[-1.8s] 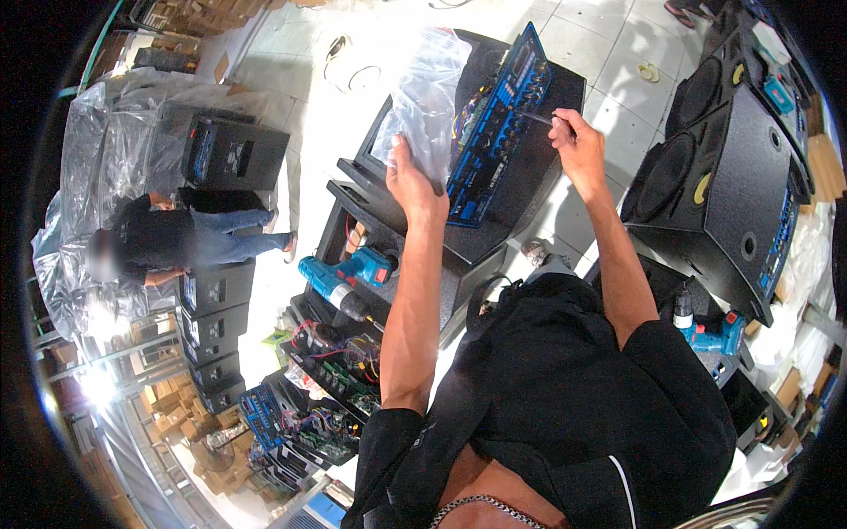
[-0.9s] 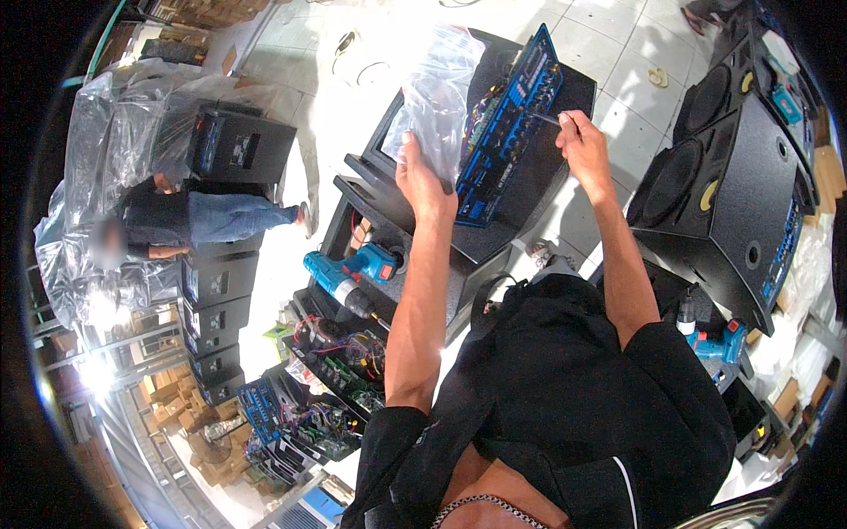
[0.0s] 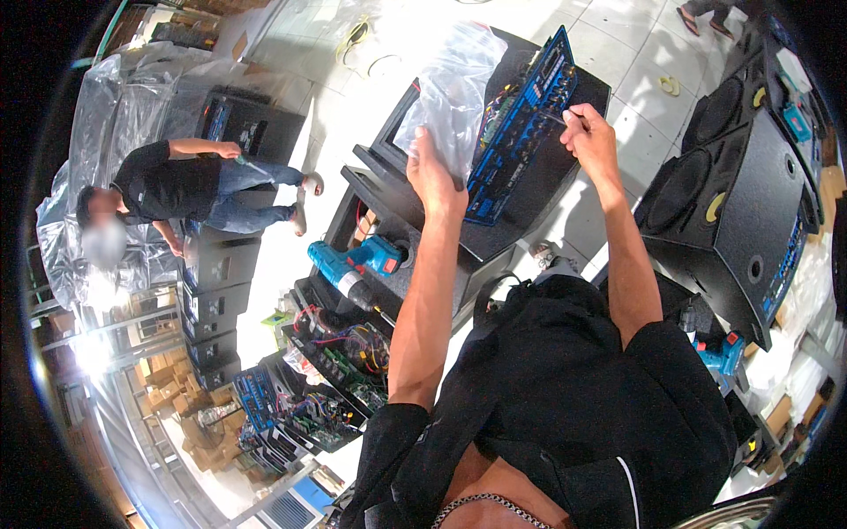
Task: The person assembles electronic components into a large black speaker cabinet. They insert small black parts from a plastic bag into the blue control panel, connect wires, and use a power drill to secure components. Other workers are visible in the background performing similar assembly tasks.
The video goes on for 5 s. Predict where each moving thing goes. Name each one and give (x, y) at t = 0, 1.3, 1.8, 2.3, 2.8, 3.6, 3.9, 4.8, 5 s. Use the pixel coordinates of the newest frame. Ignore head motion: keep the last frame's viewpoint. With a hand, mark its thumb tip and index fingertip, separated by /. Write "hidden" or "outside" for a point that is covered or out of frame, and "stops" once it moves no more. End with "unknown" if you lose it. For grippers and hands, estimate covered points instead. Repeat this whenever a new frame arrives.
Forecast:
clear plastic zip bag of parts: (454, 98) (455, 93) (455, 93) (456, 93) (455, 94) (456, 95) (458, 94) (358, 243) (335, 326)
left hand: (419, 128)/(434, 122) (421, 126)/(432, 117) (418, 127)/(433, 118) (420, 127)/(432, 118) (420, 127)/(432, 118) (419, 126)/(435, 122) (422, 125)/(435, 120) (357, 323)/(361, 302) (358, 382)/(348, 372)
right hand: (563, 119)/(570, 114) (552, 115)/(553, 103) (554, 117)/(558, 113) (559, 113)/(558, 108) (555, 121)/(558, 123) (557, 94)/(555, 107) (560, 96)/(557, 112) (390, 359)/(354, 272) (384, 375)/(352, 339)

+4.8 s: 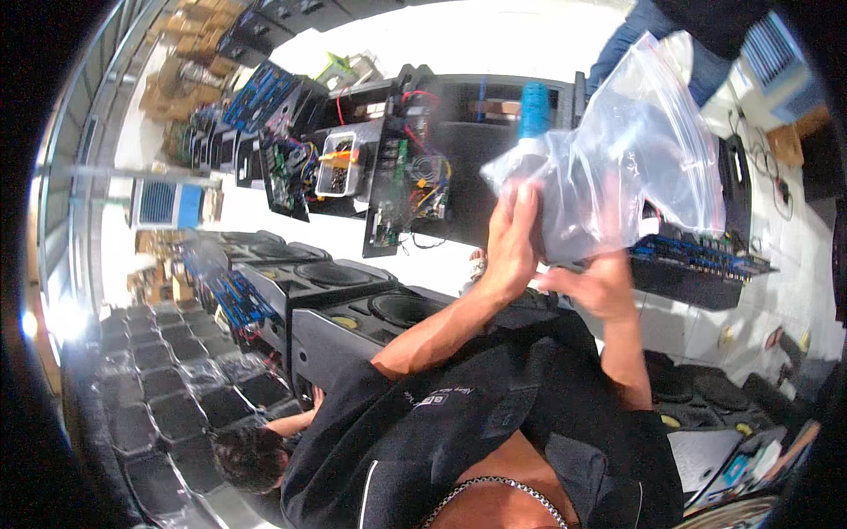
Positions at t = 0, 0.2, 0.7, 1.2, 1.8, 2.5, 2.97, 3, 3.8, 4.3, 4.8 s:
clear plastic zip bag of parts: (615, 165) (500, 166) (383, 230) (436, 234) (438, 181) (418, 179) stops
thin black antenna rod: hidden hidden hidden (300, 219) (390, 187) (391, 186) (392, 188) (392, 189) hidden hidden hidden
left hand: (521, 192)/(537, 182) (440, 224)/(438, 203) (347, 247)/(346, 240) (299, 222)/(301, 217) (388, 195)/(388, 190) (388, 193)/(387, 186) (388, 197)/(389, 186) (389, 197)/(389, 186) (389, 201)/(395, 187) (382, 202)/(384, 192) (385, 203)/(389, 190)
right hand: (546, 270)/(597, 176) (472, 249)/(489, 191) (419, 251)/(406, 205) (443, 256)/(443, 217) (417, 218)/(442, 193) (388, 221)/(430, 191) (382, 220)/(425, 190) (382, 220)/(426, 190) (385, 224)/(430, 195) (387, 223)/(443, 197) (387, 223)/(444, 196)

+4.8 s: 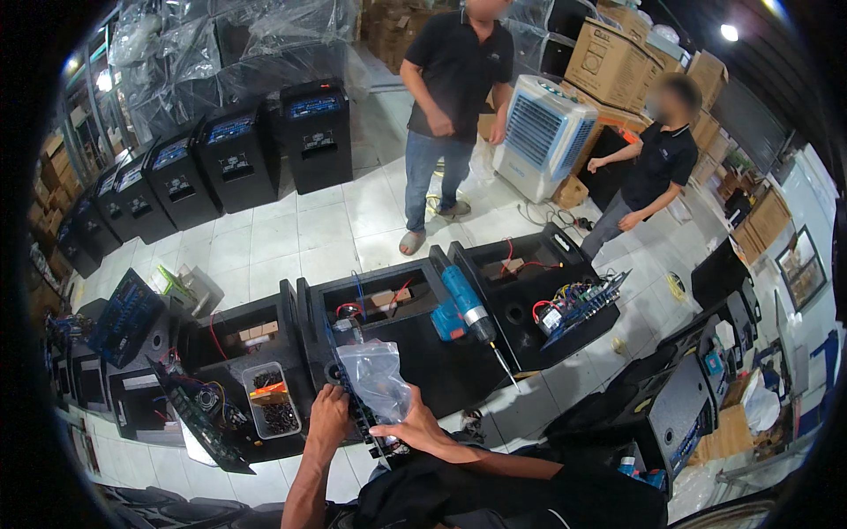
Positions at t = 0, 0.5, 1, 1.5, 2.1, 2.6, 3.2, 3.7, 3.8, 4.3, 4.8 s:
clear plastic zip bag of parts: (376, 378) (379, 378) (382, 377) (383, 375) (386, 372) (388, 364) (415, 431) (395, 428) (380, 424) (278, 442) (260, 437)
left hand: (347, 417)/(346, 403) (351, 416)/(349, 408) (344, 417)/(342, 407) (347, 414)/(340, 402) (348, 414)/(343, 404) (334, 421)/(327, 411) (404, 437)/(393, 435) (377, 437)/(367, 436) (363, 440)/(352, 432) (261, 452)/(257, 447) (195, 453)/(194, 449)
right hand: (374, 430)/(405, 385) (375, 429)/(405, 386) (376, 429)/(405, 387) (378, 426)/(404, 385) (381, 425)/(391, 383) (388, 419)/(398, 380) (413, 431)/(395, 399) (409, 425)/(380, 385) (402, 422)/(365, 380) (295, 453)/(271, 404) (279, 456)/(259, 421)

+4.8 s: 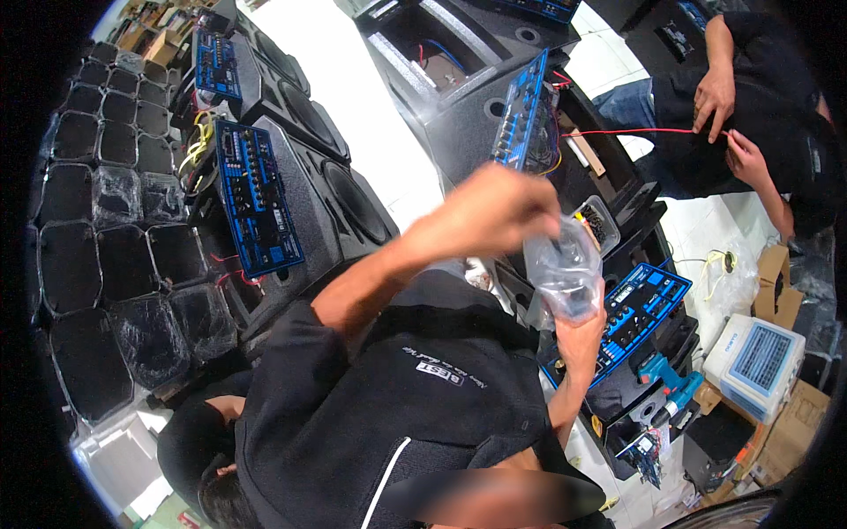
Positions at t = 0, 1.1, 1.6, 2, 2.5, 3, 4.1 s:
clear plastic zip bag of parts: (564, 268) (574, 169) (575, 171) (573, 175) (573, 177) (573, 174) (559, 165)
thin black antenna rod: (556, 233) (478, 151) (484, 156) (484, 164) (487, 167) (483, 160) hidden
left hand: (547, 227)/(545, 218) (458, 146)/(458, 143) (459, 150)/(461, 149) (471, 161)/(475, 162) (484, 179)/(481, 161) (475, 154)/(475, 145) (495, 161)/(490, 154)
right hand: (553, 301)/(586, 267) (525, 190)/(578, 186) (525, 191)/(574, 187) (524, 194)/(575, 192) (524, 198)/(578, 195) (522, 193)/(574, 191) (516, 190)/(564, 192)

